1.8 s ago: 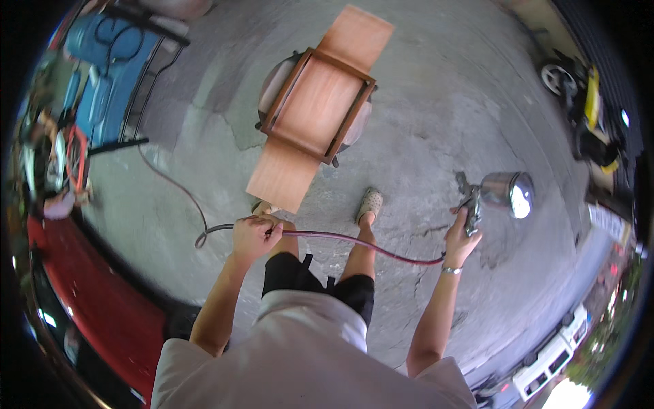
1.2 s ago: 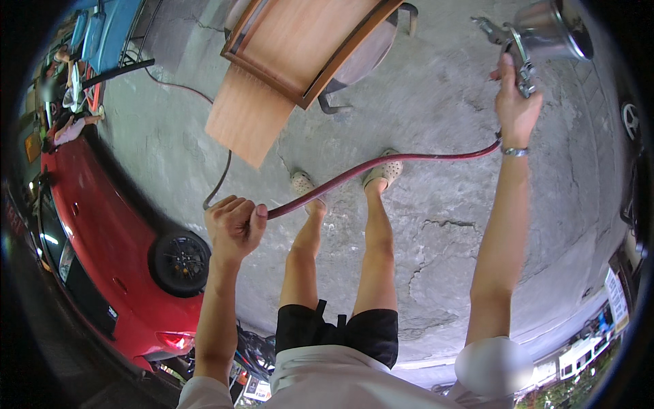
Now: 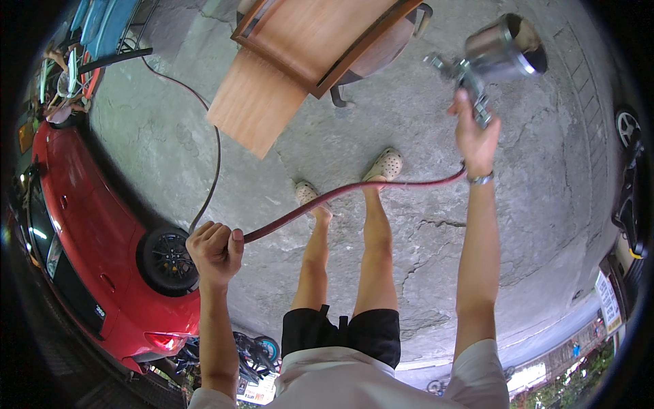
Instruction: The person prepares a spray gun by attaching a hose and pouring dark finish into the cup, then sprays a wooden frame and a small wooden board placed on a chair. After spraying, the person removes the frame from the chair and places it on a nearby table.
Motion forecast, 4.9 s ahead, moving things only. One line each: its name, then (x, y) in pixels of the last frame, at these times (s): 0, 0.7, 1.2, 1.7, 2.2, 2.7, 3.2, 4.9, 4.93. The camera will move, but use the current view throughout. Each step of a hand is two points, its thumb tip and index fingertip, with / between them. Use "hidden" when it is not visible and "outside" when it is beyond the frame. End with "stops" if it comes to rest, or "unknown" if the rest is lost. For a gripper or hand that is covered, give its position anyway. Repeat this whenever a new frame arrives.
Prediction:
metal spray gun with cup: (488, 63) (500, 70) (401, 169) (548, 35) (468, 113) (432, 127) (571, 18) (403, 118) (392, 129)
red air hose: (337, 191) (333, 175) (296, 232) (365, 164) (293, 193) (272, 211) (336, 144) (267, 213) (264, 219)
left hand: (239, 226)/(222, 248) (234, 212)/(216, 237) (215, 235)/(201, 256) (263, 223)/(249, 246) (205, 205)/(191, 226) (188, 201)/(175, 221) (226, 190)/(211, 214) (181, 190)/(170, 215) (178, 193)/(167, 218)
right hand: (454, 94)/(454, 105) (463, 93)/(458, 101) (370, 204)/(378, 191) (522, 39)/(512, 49) (432, 144)/(427, 152) (385, 178)/(393, 181) (535, 17)/(529, 33) (382, 167)/(390, 169) (368, 182)/(376, 182)

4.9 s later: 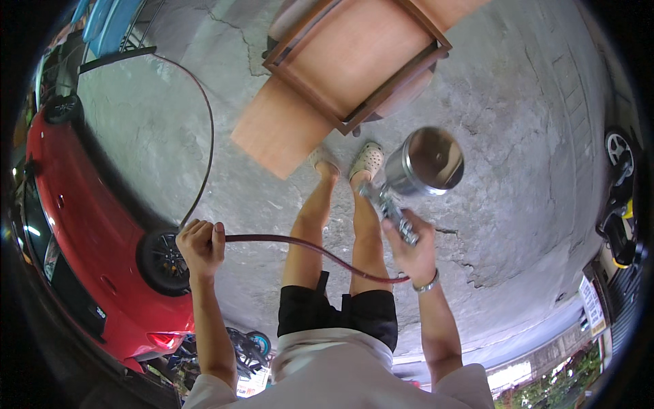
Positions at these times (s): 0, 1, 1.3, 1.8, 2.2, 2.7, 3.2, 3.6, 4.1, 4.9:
metal spray gun with cup: (411, 176) (388, 69) (348, 90) outside (399, 55) (403, 29) (486, 9) (339, 101) (531, 15) hidden
red air hose: (301, 242) (235, 169) (231, 178) (260, 98) (227, 145) (244, 144) (271, 118) (226, 189) (335, 176) (486, 119)
left hand: (220, 220)/(209, 242) (153, 169)/(143, 191) (149, 162)/(137, 185) (158, 138)/(145, 163) (144, 142)/(130, 165) (151, 154)/(139, 179) (165, 161)/(154, 189) (150, 182)/(140, 206) (273, 251)/(274, 272) (472, 188)/(467, 180)
right hand: (391, 218)/(394, 216) (350, 109)/(355, 114) (321, 131)/(334, 129) outside/(441, 12) (355, 91)/(362, 90) (366, 63)/(376, 65) (445, 20)/(437, 33) (312, 144)/(320, 143) (481, 21)/(471, 33) (550, 8)/(538, 7)

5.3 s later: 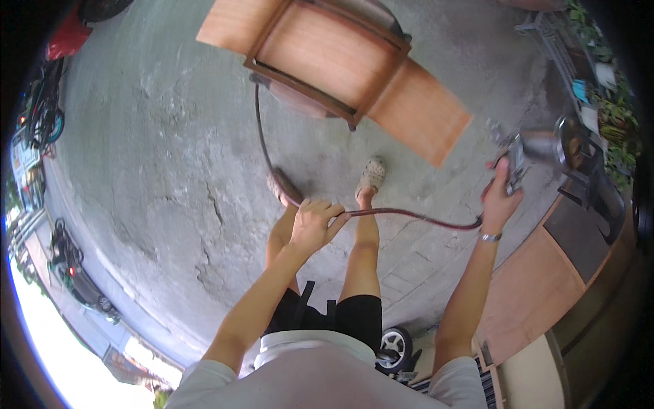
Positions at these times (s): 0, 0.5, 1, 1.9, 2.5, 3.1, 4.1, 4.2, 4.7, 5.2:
metal spray gun with cup: (535, 149) (519, 104) (425, 172) (470, 113) (469, 94) (456, 118) (504, 63) (472, 88) (427, 140) (545, 48)
red air hose: (388, 211) (419, 209) (370, 242) (382, 213) (386, 212) (369, 223) (387, 191) (373, 210) (357, 238) (365, 159)
left hand: (346, 218)/(342, 213) (380, 225)/(369, 232) (343, 238)/(327, 244) (345, 219)/(329, 231) (344, 221)/(325, 233) (330, 222)/(316, 234) (340, 209)/(323, 223) (327, 216)/(310, 229) (321, 231)/(304, 241) (316, 187)/(304, 206)
right hand: (503, 157)/(492, 161) (498, 124)/(492, 128) (416, 207)/(420, 202) (447, 145)/(446, 151) (445, 131)/(447, 137) (432, 157)/(434, 163) (471, 85)/(471, 97) (444, 124)/(447, 133) (410, 177)/(413, 184) (513, 41)/(502, 48)

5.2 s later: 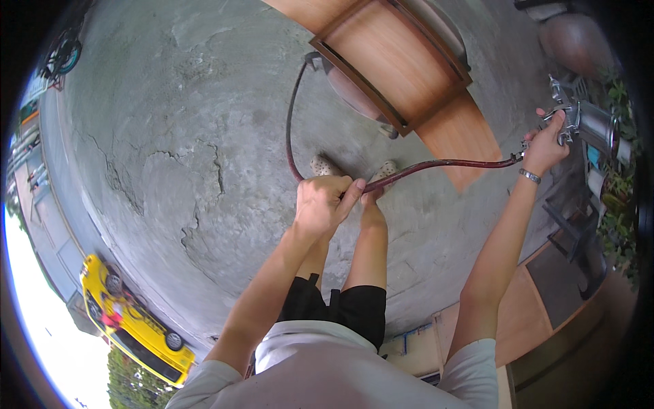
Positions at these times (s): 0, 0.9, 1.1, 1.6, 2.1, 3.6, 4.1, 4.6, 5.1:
metal spray gun with cup: (580, 121) (406, 36) (471, 6) (415, 50) (443, 16) (436, 30) (400, 108) (324, 36) (308, 115)
red air hose: (414, 169) (321, 155) (338, 121) (299, 136) (319, 114) (271, 115) (240, 145) (170, 76) (200, 27)
left hand: (362, 182)/(344, 197) (272, 156)/(260, 174) (294, 132)/(281, 153) (256, 125)/(241, 145) (266, 116)/(249, 135) (241, 106)/(225, 122) (214, 132)/(203, 140) (142, 59)/(137, 70) outside
right hand: (558, 107)/(545, 108) (383, 69)/(389, 81) (439, 19)/(436, 39) (380, 79)/(386, 95) (410, 33)/(414, 48) (392, 50)/(395, 68) (346, 130)/(348, 131) (277, 41)/(290, 48) (280, 86)/(287, 88)

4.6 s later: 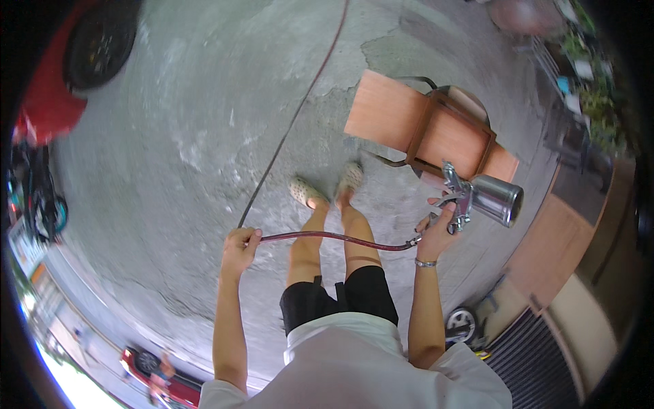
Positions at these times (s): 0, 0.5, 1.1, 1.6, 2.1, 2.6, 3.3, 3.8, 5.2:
metal spray gun with cup: (480, 198) (454, 224) (410, 253) (454, 215) (595, 55) hidden hidden hidden hidden
red air hose: (317, 234) (254, 189) (224, 168) (227, 153) (242, 28) (329, 46) (448, 20) (384, 44) (454, 44)
left hand: (261, 230)/(255, 240) (257, 129)/(238, 141) (273, 121)/(265, 113) (210, 84)/(199, 86) unknown
right hand: (452, 204)/(445, 196) (433, 214)/(427, 209) (395, 236)/(392, 232) (426, 193)/(419, 189) outside unknown

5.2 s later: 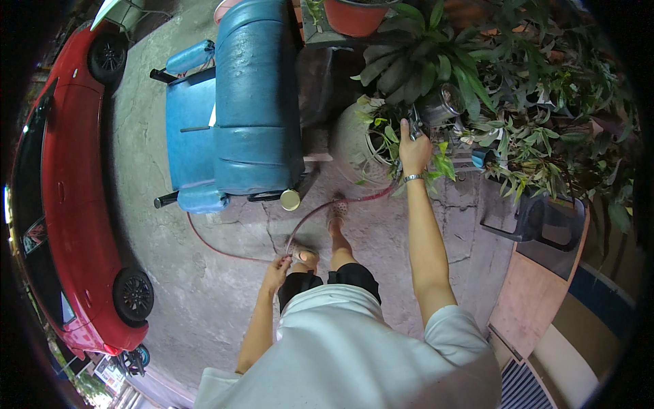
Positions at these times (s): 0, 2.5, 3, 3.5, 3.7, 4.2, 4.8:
red air hose: (312, 213) (287, 332) stops
dark brown wooden frame: (316, 351) (316, 351) (316, 351) (316, 351) (317, 345) (311, 329) (309, 313)
light plywood board: (316, 346) (316, 346) (316, 346) (316, 346) (317, 341) (311, 327) (308, 313)
left hand: (289, 259)/(290, 257) (369, 323)/(370, 315) (378, 353)/(380, 347) (389, 329)/(393, 321) (390, 330)/(393, 323) (381, 331)/(388, 323) (358, 349)/(362, 347)

